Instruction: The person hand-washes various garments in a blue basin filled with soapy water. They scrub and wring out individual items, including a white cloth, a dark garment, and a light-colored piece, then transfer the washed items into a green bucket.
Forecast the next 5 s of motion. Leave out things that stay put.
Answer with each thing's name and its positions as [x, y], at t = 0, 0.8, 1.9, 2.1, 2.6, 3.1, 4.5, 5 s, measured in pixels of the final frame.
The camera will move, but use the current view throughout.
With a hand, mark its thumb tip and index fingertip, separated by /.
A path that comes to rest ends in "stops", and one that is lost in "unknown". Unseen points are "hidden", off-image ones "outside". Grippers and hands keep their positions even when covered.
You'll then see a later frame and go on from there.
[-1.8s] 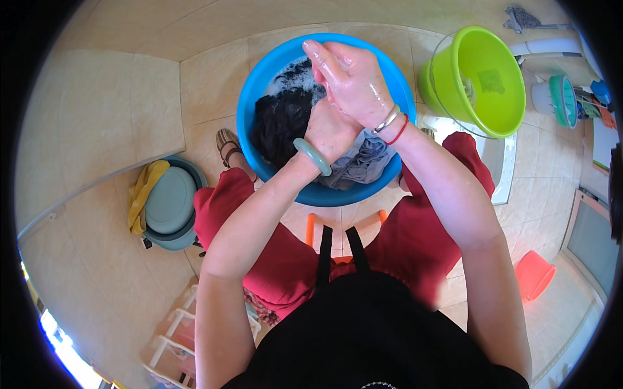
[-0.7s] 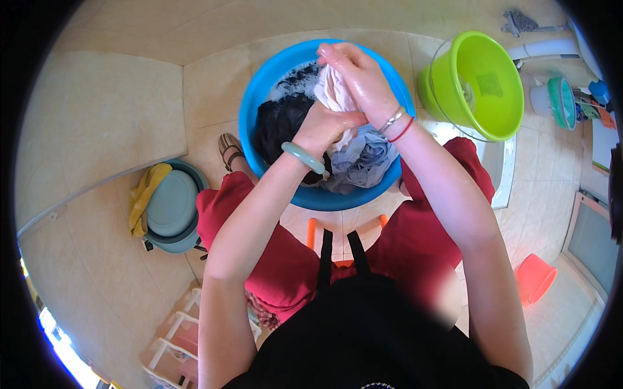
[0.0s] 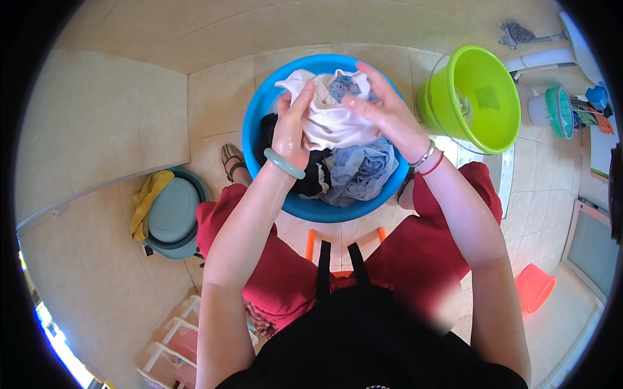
small white garment: [329, 115] [380, 111] [500, 87] [481, 96] [464, 105] stops
black garment: [297, 165] [297, 165] [297, 165] [297, 165] [297, 165] [303, 152] [298, 163] [305, 169]
red plaid garment: hidden hidden hidden hidden hidden hidden [334, 126] [360, 104]
left hand: [308, 84]/[309, 80] [333, 83]/[348, 83] [468, 66]/[478, 78] [468, 65]/[464, 80] [357, 101]/[355, 98] [309, 109]/[291, 99] [315, 205]/[309, 200] [288, 110]/[279, 106]
right hand: [348, 107]/[355, 74] [424, 86]/[420, 84] [523, 101]/[525, 89] [499, 99]/[500, 95] [394, 106]/[392, 95] [336, 118]/[332, 94] [358, 133]/[362, 122] [323, 202]/[306, 189]

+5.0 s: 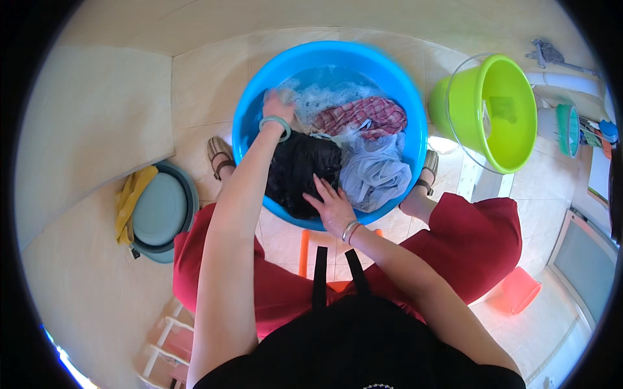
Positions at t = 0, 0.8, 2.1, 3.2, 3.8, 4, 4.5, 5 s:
beige garment with straps: [295, 117] [318, 100] [323, 89] [331, 112] [315, 88] [321, 89] [332, 94] [327, 112]
black garment: [304, 170] [282, 143] stops
left hand: [287, 102]/[277, 95] [295, 72]/[306, 68] [306, 80]/[321, 81] [313, 98]/[320, 97] [320, 89]/[311, 89] [314, 81]/[324, 83] [310, 85]/[332, 92] [312, 96]/[319, 97]
right hand: [322, 208]/[304, 193] [346, 136]/[350, 120] [330, 95]/[333, 88] [342, 88]/[346, 92] [334, 92]/[335, 90] [311, 123]/[310, 115] [298, 123]/[310, 122] [327, 87]/[333, 93]

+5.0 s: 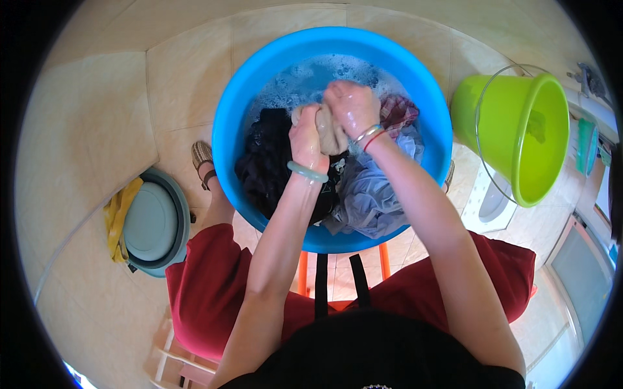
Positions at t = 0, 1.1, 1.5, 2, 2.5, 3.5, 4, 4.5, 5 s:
beige garment with straps: [329, 126] [319, 100] [326, 112] [326, 113] [316, 108] [327, 126] [318, 112] [330, 131] [395, 191]
left hand: [310, 100]/[318, 99] [314, 102]/[331, 95] [305, 109]/[330, 103] [312, 118]/[332, 113] [313, 120]/[332, 115] [319, 118]/[335, 108] [317, 119]/[333, 110] [341, 126]/[358, 121] [370, 167]/[403, 170]
right hand: [330, 89]/[338, 94] [323, 95]/[332, 98] [317, 125]/[327, 122] [319, 131]/[328, 127] [315, 119]/[325, 116] [321, 95]/[329, 92] [323, 111]/[330, 109] [347, 145]/[347, 118] [424, 159]/[385, 146]

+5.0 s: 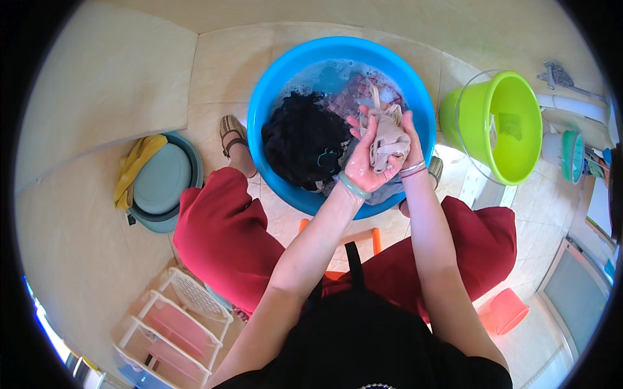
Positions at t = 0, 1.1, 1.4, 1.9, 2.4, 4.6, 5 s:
beige garment with straps: [387, 138] [379, 128] [381, 129] [376, 127] [372, 127] [494, 129] [494, 129]
left hand: [369, 119]/[393, 121] [397, 152]/[391, 140] [398, 152]/[387, 138] [391, 150]/[379, 135] [388, 150]/[374, 134] [443, 106]/[441, 90] [314, 178]/[329, 150]
right hand: [407, 113]/[381, 107] [384, 68]/[373, 95] [400, 59]/[385, 103] [391, 59]/[379, 99] [382, 62]/[380, 97] [457, 126]/[449, 119] [342, 180]/[343, 174]

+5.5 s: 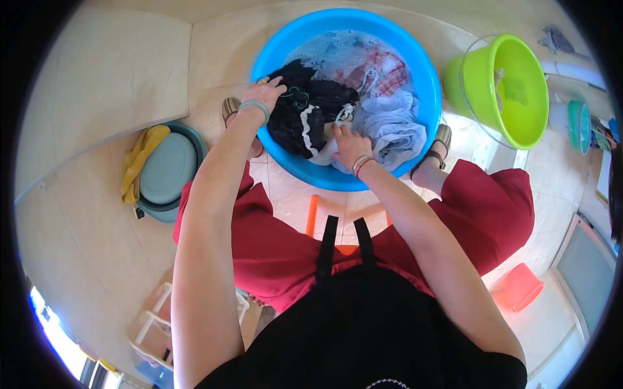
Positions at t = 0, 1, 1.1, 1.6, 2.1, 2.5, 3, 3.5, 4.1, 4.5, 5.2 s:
white shirt with yellow sleeves: [329, 151] [345, 133] [350, 124] [368, 80] [369, 103] [375, 85] [389, 94] [385, 91] [363, 91] [377, 141] [370, 94]
black garment: [304, 109] [307, 157] stops
left hand: [270, 96]/[282, 89] [341, 133]/[332, 119] [345, 122]/[330, 107] [326, 61]/[320, 63] [365, 122]/[354, 113] [353, 34]/[351, 50] [329, 60]/[315, 55] [387, 47]/[387, 31] [339, 63]/[334, 47] [392, 119]/[379, 84] [342, 54]/[348, 34]
right hand: [338, 149]/[340, 128] [379, 143]/[385, 108] [374, 145]/[380, 108] [412, 90]/[419, 72] [409, 84]/[399, 82] [434, 66]/[427, 75] [498, 64]/[477, 34] [419, 92]/[429, 60] [421, 88]/[422, 83] [410, 118]/[399, 94] [431, 87]/[418, 74]

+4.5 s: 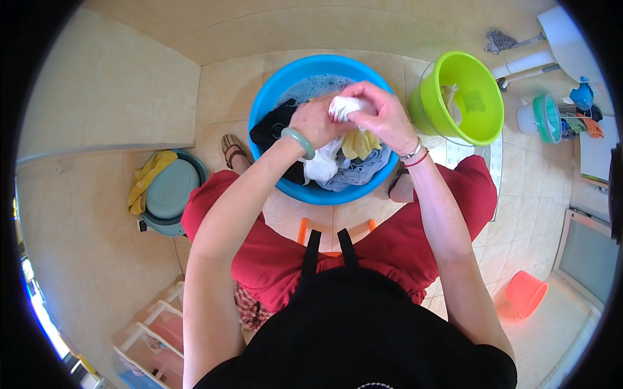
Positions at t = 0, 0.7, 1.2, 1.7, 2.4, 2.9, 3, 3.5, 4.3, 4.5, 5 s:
white shirt with yellow sleeves: [341, 138] [335, 109] [338, 132] [334, 131] [323, 86] [348, 88] [347, 85] [344, 102] [328, 83] [340, 77] [342, 143]
left hand: [352, 124]/[342, 102] [311, 79]/[316, 67] [340, 108]/[343, 111] [321, 102]/[316, 96] [273, 49]/[294, 43] [326, 69]/[351, 71] [318, 70]/[340, 76] [328, 81]/[340, 89] [278, 54]/[281, 44] [289, 57]/[293, 46] [316, 155]/[309, 151]
right hand: [357, 114]/[347, 98] [380, 99]/[373, 93] [350, 109]/[342, 102] [368, 122]/[370, 108] [368, 92]/[371, 75] [307, 110]/[320, 108] [317, 90]/[328, 96] [316, 105]/[324, 110] [385, 63]/[383, 60] [424, 48]/[412, 38] [369, 168]/[371, 170]

